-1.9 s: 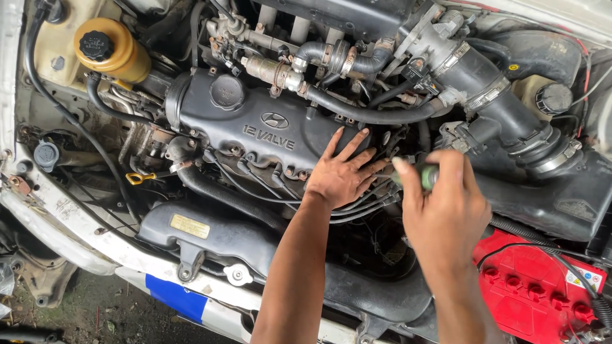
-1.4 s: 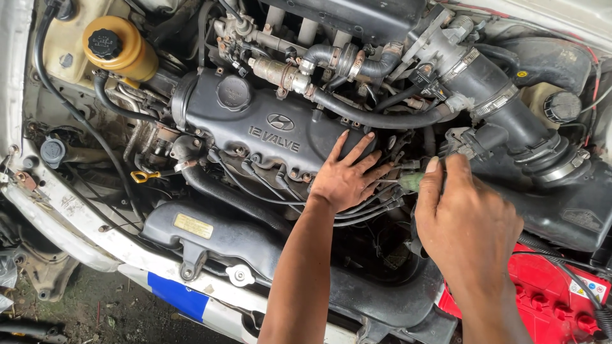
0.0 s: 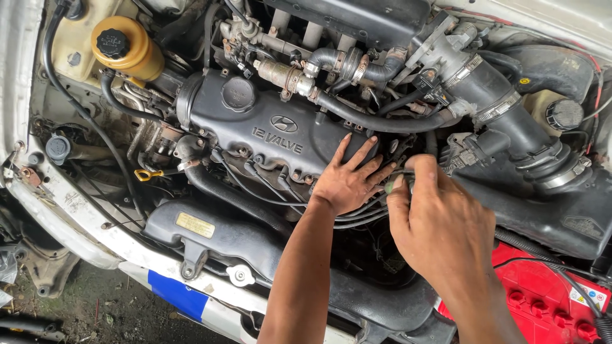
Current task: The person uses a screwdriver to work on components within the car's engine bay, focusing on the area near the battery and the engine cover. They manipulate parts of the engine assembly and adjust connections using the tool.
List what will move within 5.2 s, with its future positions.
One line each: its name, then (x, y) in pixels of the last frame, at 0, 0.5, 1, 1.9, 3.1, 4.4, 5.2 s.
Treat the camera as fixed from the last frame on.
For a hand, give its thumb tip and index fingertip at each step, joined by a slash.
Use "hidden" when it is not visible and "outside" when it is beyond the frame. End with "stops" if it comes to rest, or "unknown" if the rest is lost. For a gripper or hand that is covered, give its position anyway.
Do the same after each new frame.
green-handled screwdriver: (393, 186) (398, 188) (421, 188) (413, 182) hidden (400, 202) (399, 200)
right hand: (403, 186)/(414, 172) (417, 171)/(437, 184) (398, 186)/(441, 189) (424, 181)/(442, 169) (402, 176)/(431, 185) (404, 186)/(440, 186) (409, 187)/(435, 185)

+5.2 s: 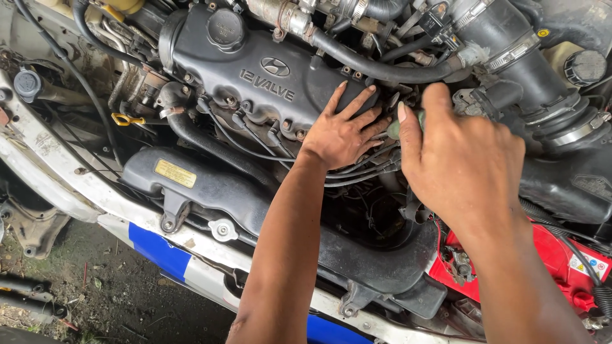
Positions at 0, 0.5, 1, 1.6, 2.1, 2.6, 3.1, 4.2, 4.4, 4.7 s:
green-handled screwdriver: (395, 130) (397, 134) (401, 132) (401, 143) (394, 139) (394, 145) (393, 154) (383, 154) (384, 152) (385, 148)
left hand: (380, 144)/(390, 120) (380, 143)/(389, 120) (380, 144)/(391, 120) (379, 146)/(390, 115) (379, 146)/(390, 110) (379, 146)/(386, 101) (364, 161)/(394, 118) (367, 157)/(386, 118) stops
right hand: (408, 112)/(438, 111) (401, 109)/(447, 105) (418, 122)/(434, 106) (407, 125)/(446, 125) (409, 138)/(434, 129) (406, 126)/(445, 142) (403, 147)/(425, 148) (390, 151)/(412, 150) (387, 146)/(424, 148) (392, 125)/(425, 126)

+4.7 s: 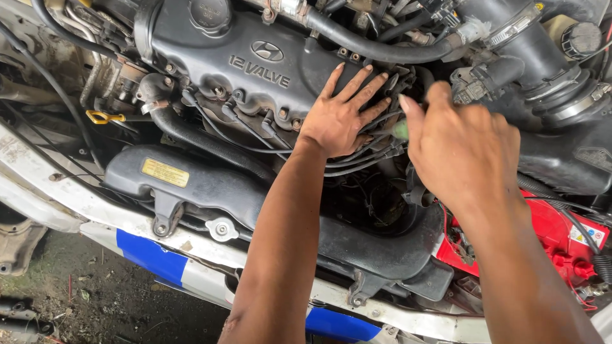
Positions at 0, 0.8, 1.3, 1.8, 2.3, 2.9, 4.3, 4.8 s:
green-handled screwdriver: (401, 130) (410, 117) (418, 114) (417, 120) (406, 116) (390, 117) (400, 123) (404, 118)
left hand: (369, 140)/(390, 100) (381, 140)/(397, 108) (379, 139)/(396, 109) (384, 139)/(394, 108) (379, 138)/(392, 109) (378, 137)/(384, 111) (378, 137)/(393, 107) (379, 137)/(393, 109)
right hand: (409, 104)/(442, 104) (414, 75)/(455, 99) (424, 76)/(470, 89) (437, 95)/(462, 104) (395, 118)/(422, 106) (392, 80)/(435, 73) (403, 96)/(441, 107) (418, 109)/(441, 99)

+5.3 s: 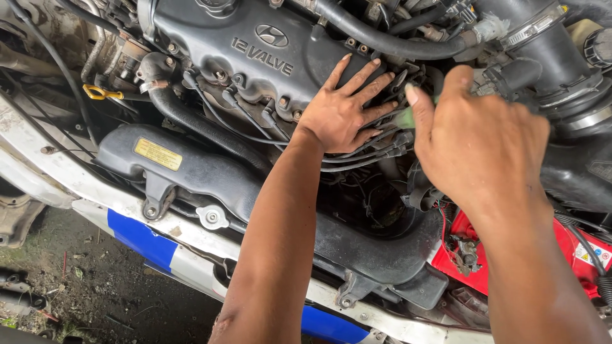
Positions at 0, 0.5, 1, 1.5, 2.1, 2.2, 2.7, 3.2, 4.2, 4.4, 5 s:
green-handled screwdriver: (405, 118) (419, 123) (416, 129) (436, 126) (440, 84) (431, 83) (431, 85) (418, 64) (422, 67) (425, 68) (431, 66)
left hand: (378, 135)/(396, 105) (377, 135)/(397, 106) (377, 135)/(399, 105) (377, 138)/(398, 85) (378, 130)/(398, 82) (377, 130)/(397, 81) (395, 116)/(402, 80) (395, 95)/(387, 94) (399, 91)/(399, 79) stops
right hand: (414, 90)/(467, 87) (427, 99)/(487, 105) (435, 118)/(463, 120) (474, 113)/(490, 120) (469, 69)/(488, 70) (457, 68)/(474, 70) (457, 48)/(486, 92) (452, 26)/(468, 39) (434, 32)/(483, 35) (438, 25)/(485, 40) (447, 36)/(494, 30)

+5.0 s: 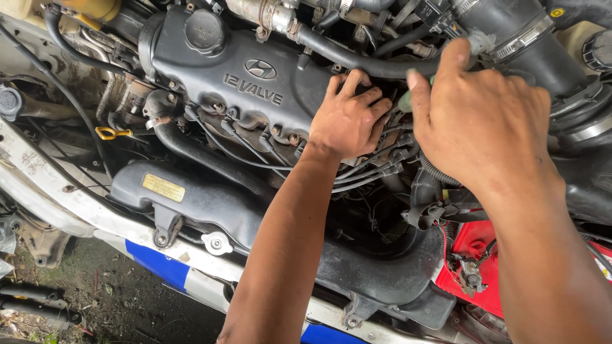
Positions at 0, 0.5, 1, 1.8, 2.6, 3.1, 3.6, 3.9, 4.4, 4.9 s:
green-handled screwdriver: (405, 102) (411, 106) (413, 102) (415, 97) (418, 98) (418, 102) (422, 107) (423, 106) (417, 107) (425, 111)
right hand: (417, 75)/(465, 65) (422, 66)/(469, 90) (422, 62)/(476, 79) (422, 53)/(466, 73) (424, 60)/(471, 53) (421, 59)/(468, 85) (437, 75)/(475, 81) (425, 67)/(479, 83) (418, 80)/(465, 81) (431, 75)/(489, 106)

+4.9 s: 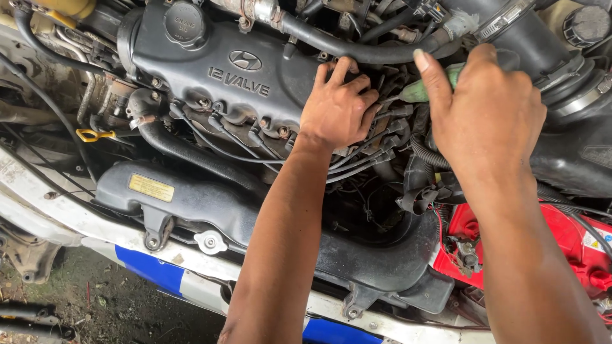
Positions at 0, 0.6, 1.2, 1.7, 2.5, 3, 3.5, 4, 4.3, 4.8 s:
green-handled screwdriver: (414, 92) (373, 162) (322, 170) (313, 167) (286, 164) (283, 161) (287, 162) (292, 162) (294, 163) hidden
left hand: (377, 111)/(370, 99) (304, 162)/(303, 143) (300, 161)/(310, 145) (296, 160)/(305, 144) (314, 157)/(317, 123) (317, 151)/(311, 113) stops
right hand: (418, 54)/(477, 82) (398, 153)/(420, 165) (328, 169)/(358, 175) (323, 166)/(352, 176) (276, 135)/(332, 179) (260, 130)/(331, 157) (265, 115)/(322, 105) (297, 133)/(330, 129) (279, 135)/(338, 127) (290, 133)/(327, 128)

